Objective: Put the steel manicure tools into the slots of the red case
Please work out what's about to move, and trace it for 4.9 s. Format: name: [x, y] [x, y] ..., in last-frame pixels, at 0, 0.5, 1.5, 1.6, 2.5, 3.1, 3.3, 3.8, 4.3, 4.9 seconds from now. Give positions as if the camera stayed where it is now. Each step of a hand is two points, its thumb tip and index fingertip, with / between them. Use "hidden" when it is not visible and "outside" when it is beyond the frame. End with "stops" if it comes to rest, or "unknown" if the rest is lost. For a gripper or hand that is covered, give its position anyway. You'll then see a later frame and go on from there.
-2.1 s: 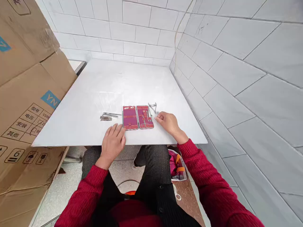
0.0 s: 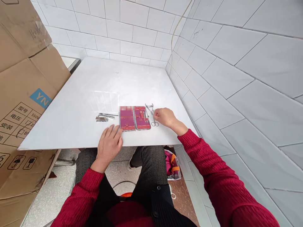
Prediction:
steel nail clipper: [146, 115] [146, 114] [146, 112] [146, 112] [154, 113] stops
small steel nail clipper: [143, 117] [143, 117] [143, 117] [143, 117] [143, 117] [143, 116] [142, 117] [145, 111] [154, 111] [153, 114]
left hand: [120, 137]/[124, 130] [122, 136]/[125, 128] [141, 137]/[145, 130] [141, 137]/[145, 130] [140, 137]/[144, 131] [140, 137]/[144, 131] [140, 138]/[144, 131] [139, 138]/[143, 132] [140, 138]/[144, 132] [122, 139]/[125, 132]
right hand: [155, 116]/[155, 118] [147, 114]/[147, 116] [144, 112]/[146, 112] [145, 111]/[146, 111] [154, 108]/[152, 109] [145, 116]/[144, 116] [143, 116]/[142, 116] [146, 106]/[146, 110] [156, 110]/[157, 113] [159, 109]/[159, 111]

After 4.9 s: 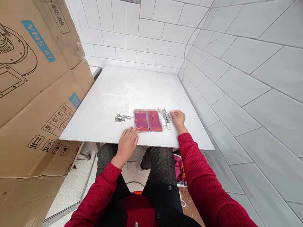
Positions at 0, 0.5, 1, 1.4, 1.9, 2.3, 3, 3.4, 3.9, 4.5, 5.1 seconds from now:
left hand: [138, 137]/[140, 131] [136, 137]/[140, 131] [135, 138]/[139, 131] [131, 139]/[134, 133] [123, 131]/[124, 123] stops
right hand: [171, 112]/[171, 115] [171, 113]/[171, 115] [153, 112]/[151, 113] [125, 120]/[120, 121] [128, 119]/[125, 120] [127, 118]/[128, 120] [130, 117]/[130, 120] [127, 117]/[127, 120] [127, 117]/[128, 120] [126, 117]/[128, 120] [129, 118]/[128, 120]

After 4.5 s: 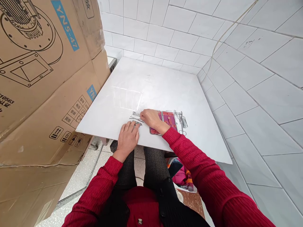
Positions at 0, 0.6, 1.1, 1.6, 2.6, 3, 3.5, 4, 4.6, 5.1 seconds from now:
slim steel manicure pick: [138, 116] [139, 116] [153, 113] [153, 112] [152, 114] [152, 115] [151, 119] hidden hidden hidden
left hand: [137, 132]/[140, 124] [137, 132]/[140, 124] [146, 136]/[150, 130] [151, 139]/[156, 134] stops
right hand: [142, 116]/[142, 118] [144, 117]/[143, 119] [153, 116]/[152, 109] [152, 112]/[152, 108] [153, 111]/[150, 110] [154, 112]/[150, 111] [154, 115]/[150, 114] [147, 115]/[145, 114] [144, 113]/[143, 115] [145, 113]/[144, 115]

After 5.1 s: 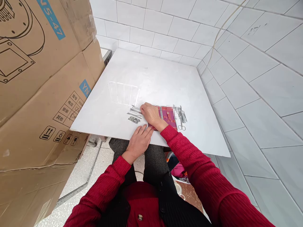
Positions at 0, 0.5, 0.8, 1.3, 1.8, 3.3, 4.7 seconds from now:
slim steel cuticle pusher: [137, 109] [135, 111] [134, 111] [134, 112] [134, 112] [152, 108] [151, 111]
right hand: [142, 108]/[141, 111] [137, 114]/[137, 118] [138, 114]/[137, 117] [138, 115]/[136, 117] [137, 113]/[137, 114] [150, 108]/[150, 103] [154, 110]/[149, 109]

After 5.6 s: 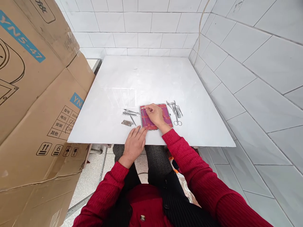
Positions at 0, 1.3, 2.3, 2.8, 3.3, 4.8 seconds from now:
thin steel manicure stick: [133, 120] [129, 120] [146, 106] [144, 111] [145, 114] hidden
right hand: [147, 109]/[143, 109] [131, 119]/[131, 120] [144, 106]/[143, 101] [146, 106]/[142, 107] [146, 108]/[142, 109] [132, 113]/[133, 116]

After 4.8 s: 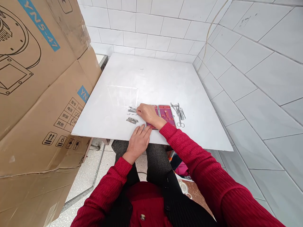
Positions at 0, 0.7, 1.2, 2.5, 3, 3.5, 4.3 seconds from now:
flat steel nail file: [134, 112] [133, 111] [132, 111] [148, 103] [148, 107] [147, 109] [148, 113]
right hand: [138, 110]/[138, 113] [135, 110]/[136, 113] [134, 112]/[134, 114] [148, 107]/[148, 97] [150, 108]/[148, 101] [150, 105]/[148, 103] [153, 107]/[150, 109]

